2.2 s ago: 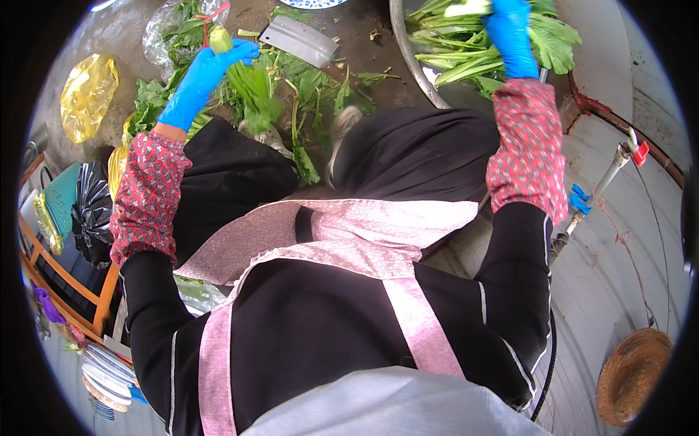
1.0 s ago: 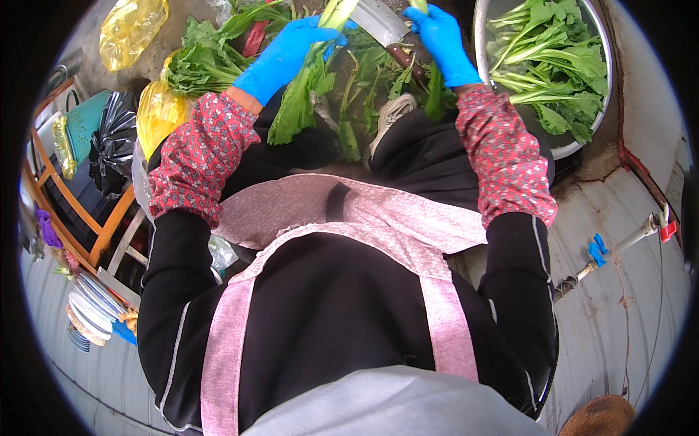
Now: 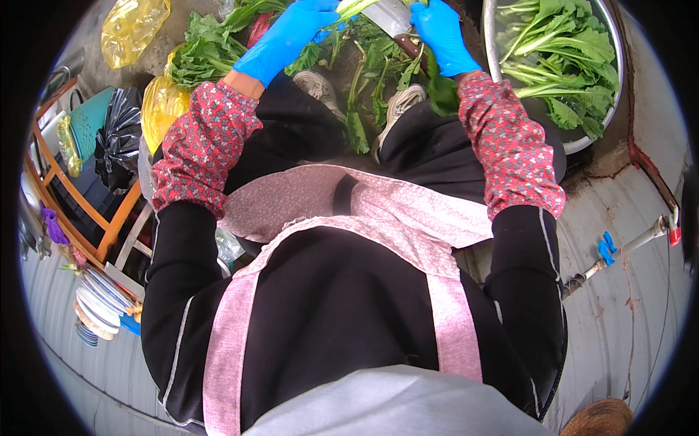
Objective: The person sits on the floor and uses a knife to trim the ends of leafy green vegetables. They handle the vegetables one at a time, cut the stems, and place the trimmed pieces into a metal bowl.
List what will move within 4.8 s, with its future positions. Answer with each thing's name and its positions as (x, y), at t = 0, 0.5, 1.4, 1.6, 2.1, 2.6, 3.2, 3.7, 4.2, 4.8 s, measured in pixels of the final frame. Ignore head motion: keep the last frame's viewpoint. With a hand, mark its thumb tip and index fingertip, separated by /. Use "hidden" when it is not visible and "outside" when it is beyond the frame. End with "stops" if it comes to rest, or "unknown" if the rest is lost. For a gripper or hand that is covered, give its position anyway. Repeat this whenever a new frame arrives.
steel cleaver with wooden handle: (389, 20) (389, 20) (389, 20) (389, 20) (391, 12) (403, 14) (263, 32) (293, 45) (314, 30) (298, 65)
small bunch of leafy greens: (358, 9) (401, 66) (535, 63) (559, 50) stops
large bunch of leafy greens: (210, 52) (210, 52) (210, 52) (210, 52) (224, 64) (218, 57) (240, 66) (277, 87) (281, 79) (291, 111)
left hand: (335, 20)/(344, 19) (352, 17)/(357, 11) (241, 87)/(266, 64) (241, 78)/(266, 64) (242, 70)/(252, 43) (250, 66)/(258, 41) (233, 21)/outside (284, 21)/outside (302, 15)/outside (303, 45)/(311, 7)
right hand: outside/(400, 8) outside/(370, 14) (526, 32)/(514, 4) (415, 39)/(408, 21) (418, 55)/(426, 46) (409, 49)/(422, 49) (368, 59)/(343, 27) (377, 66)/(348, 30) (384, 66)/(366, 31) (387, 75)/(355, 39)

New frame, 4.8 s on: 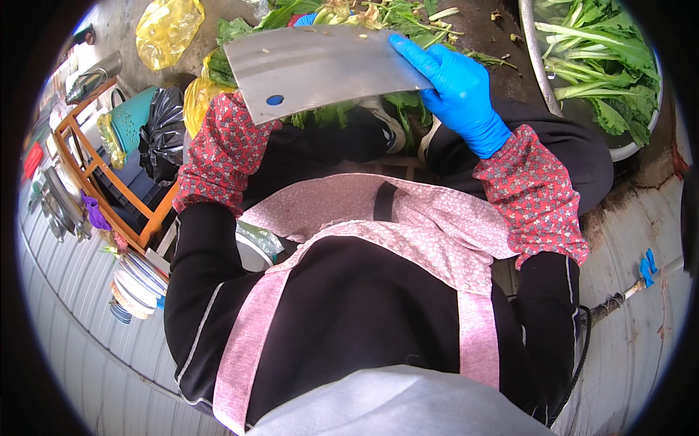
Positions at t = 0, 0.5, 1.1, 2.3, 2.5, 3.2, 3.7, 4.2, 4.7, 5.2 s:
steel cleaver with wooden handle: (330, 68) (342, 33) (335, 38) (400, 21) stops
large bunch of leafy greens: (328, 113) (322, 78) (317, 87) (351, 67) (339, 68) (351, 79) (382, 85) (335, 80) (345, 82) (351, 83)
single green leaf: hidden hidden hidden (387, 61) (428, 27) (416, 55) hidden hidden hidden hidden
left hand: (334, 47)/(340, 8) (352, 33)/(348, 2) (373, 42)/(369, 13) (339, 10)/outside (322, 9)/outside (350, 29)/outside (351, 9)/outside (351, 39)/(365, 10) (355, 26)/outside (366, 36)/(369, 8)
right hand: (427, 75)/(389, 39) (422, 69)/(399, 35) (413, 68)/(385, 34) outside outside outside (370, 26)/(370, 21) (444, 4)/(443, 2) (364, 22)/(362, 2) (378, 9)/(377, 5)

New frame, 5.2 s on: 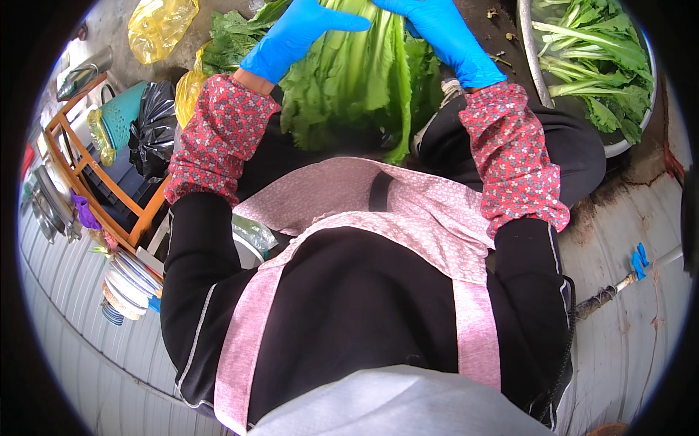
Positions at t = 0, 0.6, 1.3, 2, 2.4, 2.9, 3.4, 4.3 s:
large bunch of leafy greens: (347, 76) (345, 75) (325, 71) (345, 73) (365, 67) (361, 78) (355, 75) (357, 56)
handful of green leaves with pale stalks: (422, 76) (414, 81) (446, 80) hidden (604, 60) stops
left hand: (365, 29)/(369, 1) (374, 17)/outside (358, 25)/outside outside outside (372, 4)/outside (365, 7)/outside (363, 9)/outside
right hand: (377, 3)/outside (370, 7)/(372, 11) outside unknown

